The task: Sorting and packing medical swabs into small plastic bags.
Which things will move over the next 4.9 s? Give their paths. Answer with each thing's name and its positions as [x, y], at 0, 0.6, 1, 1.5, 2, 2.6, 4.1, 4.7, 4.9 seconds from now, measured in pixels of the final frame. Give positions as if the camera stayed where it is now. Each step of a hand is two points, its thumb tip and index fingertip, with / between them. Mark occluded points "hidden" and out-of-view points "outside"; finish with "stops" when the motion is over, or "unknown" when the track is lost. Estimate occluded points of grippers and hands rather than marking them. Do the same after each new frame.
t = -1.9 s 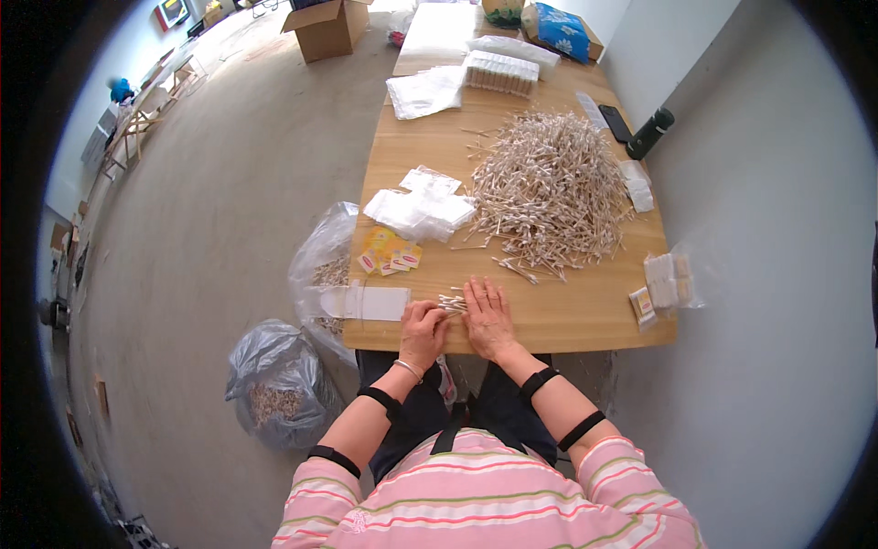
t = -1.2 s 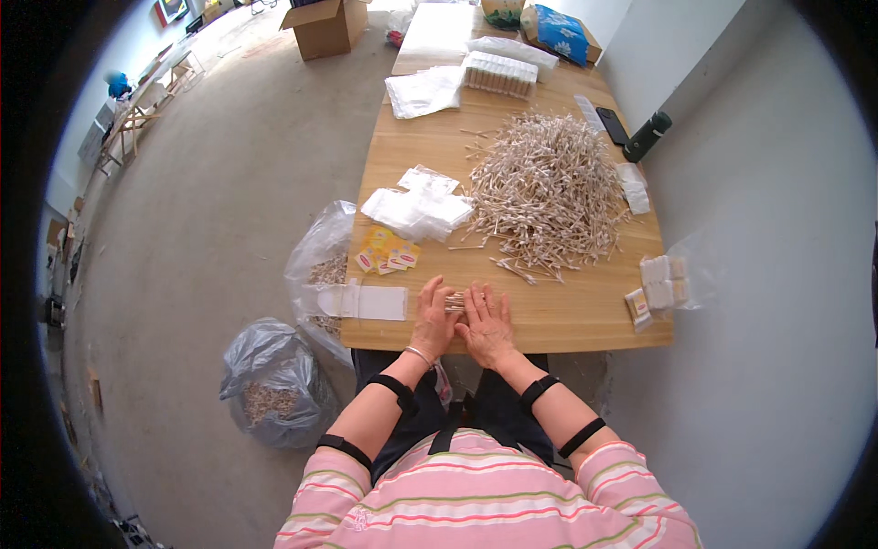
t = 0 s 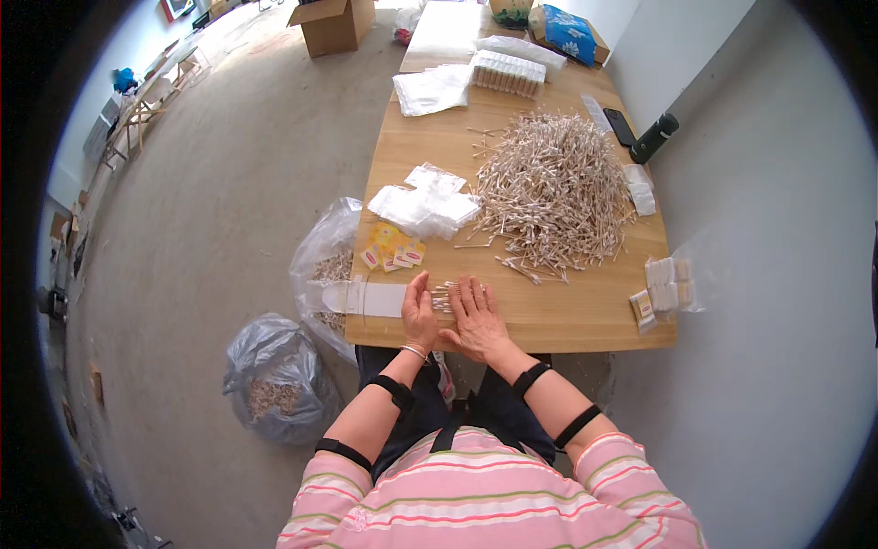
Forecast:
left hand: [423, 290]/[424, 273] [424, 281]/[424, 265] [429, 280]/[432, 266] [434, 277]/[438, 263] [425, 276]/[435, 263] [426, 275]/[436, 263] [457, 337]/[448, 303] [459, 326]/[447, 295] [459, 325]/[447, 293]
right hand: [441, 330]/[454, 284] [482, 291]/[491, 265] [469, 287]/[472, 264] [472, 286]/[471, 268] [479, 283]/[476, 266] [442, 327]/[465, 282] [448, 326]/[466, 279] unknown

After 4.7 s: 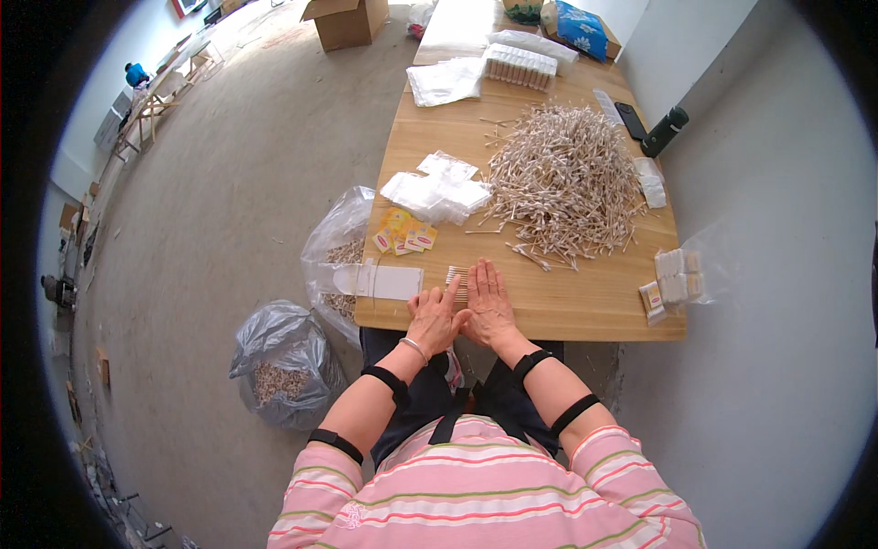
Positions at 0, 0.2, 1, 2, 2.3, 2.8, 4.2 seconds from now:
bunch of cotton swabs: [460, 284] [459, 285] [460, 285] [460, 283] [459, 286] [456, 290] [387, 283]
small clear plastic bag: [353, 279] [353, 279] [353, 279] [353, 279] [353, 279] [353, 279] [330, 279]
left hand: [467, 313]/[457, 281] [468, 311]/[457, 280] [466, 305]/[457, 276] [455, 304]/[457, 273] [453, 291]/[450, 271] [443, 267]/[446, 256] [367, 288]/[364, 253]

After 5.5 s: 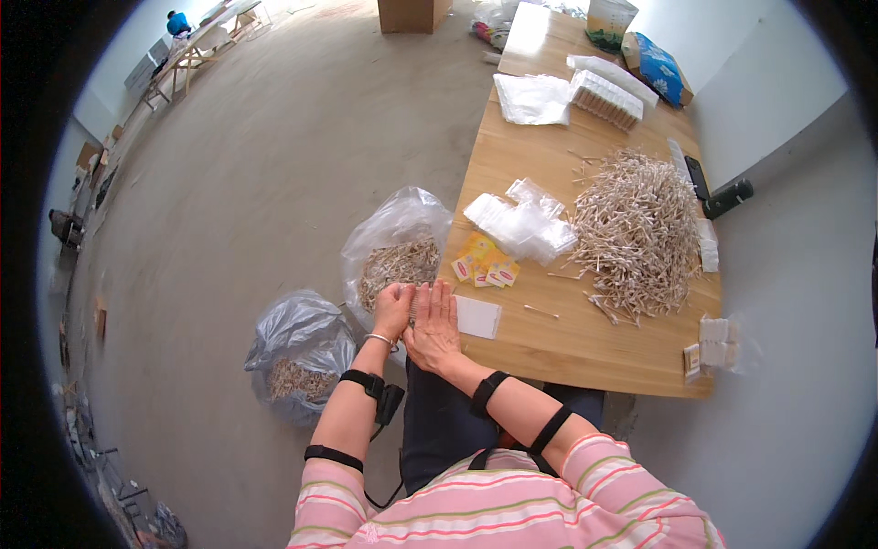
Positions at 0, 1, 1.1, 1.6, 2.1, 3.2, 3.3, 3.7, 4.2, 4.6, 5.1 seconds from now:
bunch of cotton swabs: [414, 305] [426, 303] [427, 304] [431, 302] [428, 302] [433, 301] [426, 303] [418, 301] stops
bunch of cotton swabs: hidden hidden hidden hidden hidden hidden hidden [599, 304] [598, 307] [564, 298] [560, 316]
small yellow label card: [502, 276] [503, 276] [502, 276] [452, 304] [442, 302] [433, 304] [427, 303] stops
small clear plastic bag: [412, 305] [426, 302] [426, 304] [430, 302] [429, 301] [432, 300] [426, 302] [413, 299] stops
single cotton swab: [540, 312] [540, 312] [540, 312] [540, 312] [540, 312] [540, 312] [540, 312] [540, 312] [572, 320] hidden hidden
left hand: [414, 284]/[415, 290] [412, 283]/[410, 290] [412, 284]/[409, 291] [416, 282]/[413, 289] [417, 281]/[414, 286] [418, 281]/[414, 285] [412, 283]/[409, 287] [478, 312]/[475, 282] [543, 327]/[548, 315] [541, 328]/[546, 318] [544, 325]/[551, 305]
right hand: [410, 323]/[432, 282] [509, 276]/[517, 269] [512, 273]/[517, 269] [457, 297]/[459, 293] [447, 295]/[446, 289] [444, 307]/[448, 305] [463, 302]/[467, 294] [551, 302]/[558, 283] [594, 318]/[603, 307] [570, 306]/[571, 302] [567, 325]/[569, 308]

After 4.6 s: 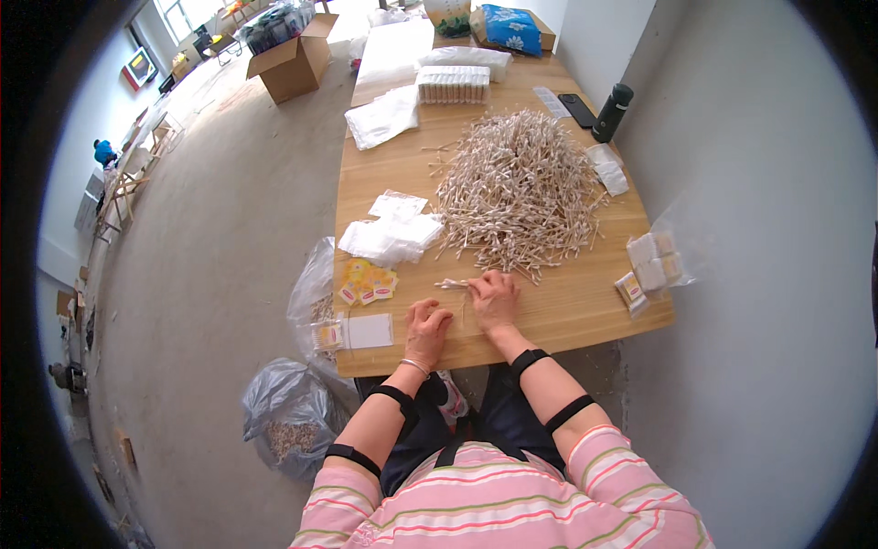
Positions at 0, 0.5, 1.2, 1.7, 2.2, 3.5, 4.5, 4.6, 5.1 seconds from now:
bunch of cotton swabs: [460, 284] [457, 303] [464, 306] [461, 324] [458, 320] [459, 320] [438, 319] stops
left hand: [448, 321]/[447, 310] [448, 316]/[445, 296] [448, 314]/[447, 308] [454, 329]/[451, 309] [458, 330]/[455, 316] [460, 340]/[449, 309] [436, 325]/[415, 294] [424, 325]/[409, 295] [418, 324]/[408, 295]
right hand: [471, 290]/[471, 286] [470, 309]/[465, 292] [495, 316]/[496, 310] [477, 298]/[475, 287] [472, 308]/[463, 290] [480, 306]/[485, 285] [453, 335]/[456, 302] [439, 341]/[448, 299] [433, 341]/[446, 294]

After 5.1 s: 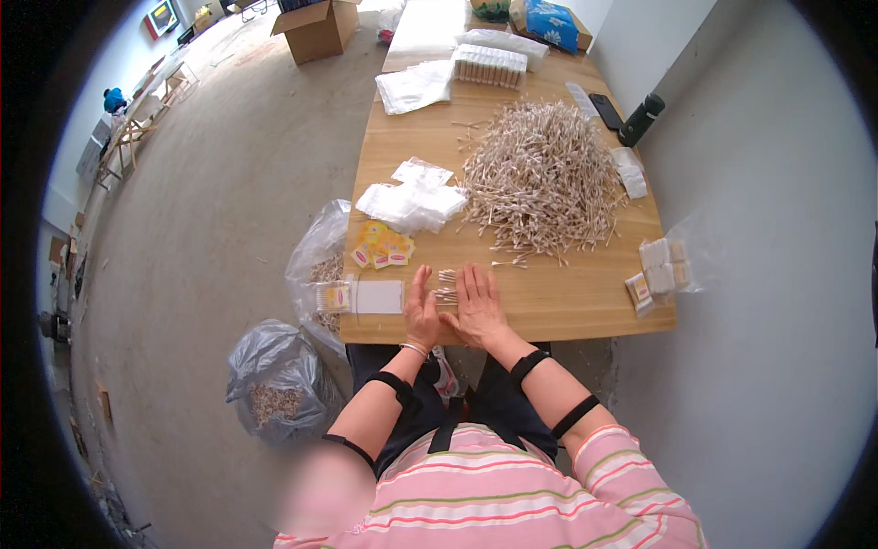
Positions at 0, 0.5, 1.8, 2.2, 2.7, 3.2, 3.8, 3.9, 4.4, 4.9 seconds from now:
left hand: [430, 295]/[422, 265] [431, 295]/[423, 267] [428, 289]/[419, 265] [424, 278]/[423, 260] [415, 267]/[420, 254] [418, 275]/[423, 259] [425, 280]/[430, 264] [422, 280]/[428, 264] [424, 281]/[430, 266] [428, 291]/[431, 275]
right hand: [441, 315]/[461, 269] [439, 295]/[462, 252] [463, 292]/[460, 266] [458, 282]/[465, 256] [456, 301]/[459, 267] [462, 288]/[461, 263] [457, 290]/[457, 262] [460, 294]/[464, 264] [442, 327]/[460, 280] [437, 336]/[456, 284]

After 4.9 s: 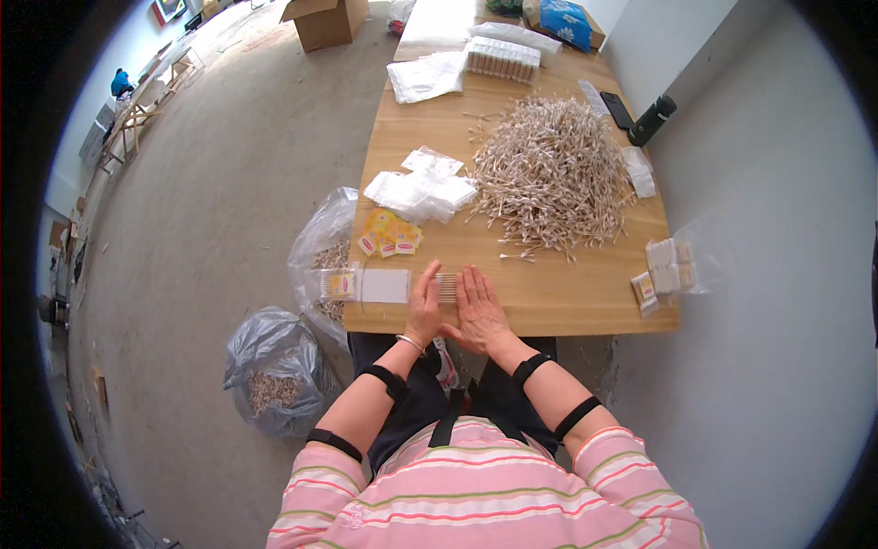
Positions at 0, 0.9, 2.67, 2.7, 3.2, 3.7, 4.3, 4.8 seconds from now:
left hand: [435, 280]/[438, 264] [462, 331]/[452, 297] [455, 311]/[451, 282] [455, 310]/[451, 281] [452, 309]/[451, 276] [448, 306]/[448, 271] [449, 306]/[443, 275] [450, 302]/[436, 263]
right hand: [441, 326]/[463, 275] [454, 322]/[464, 272] stops

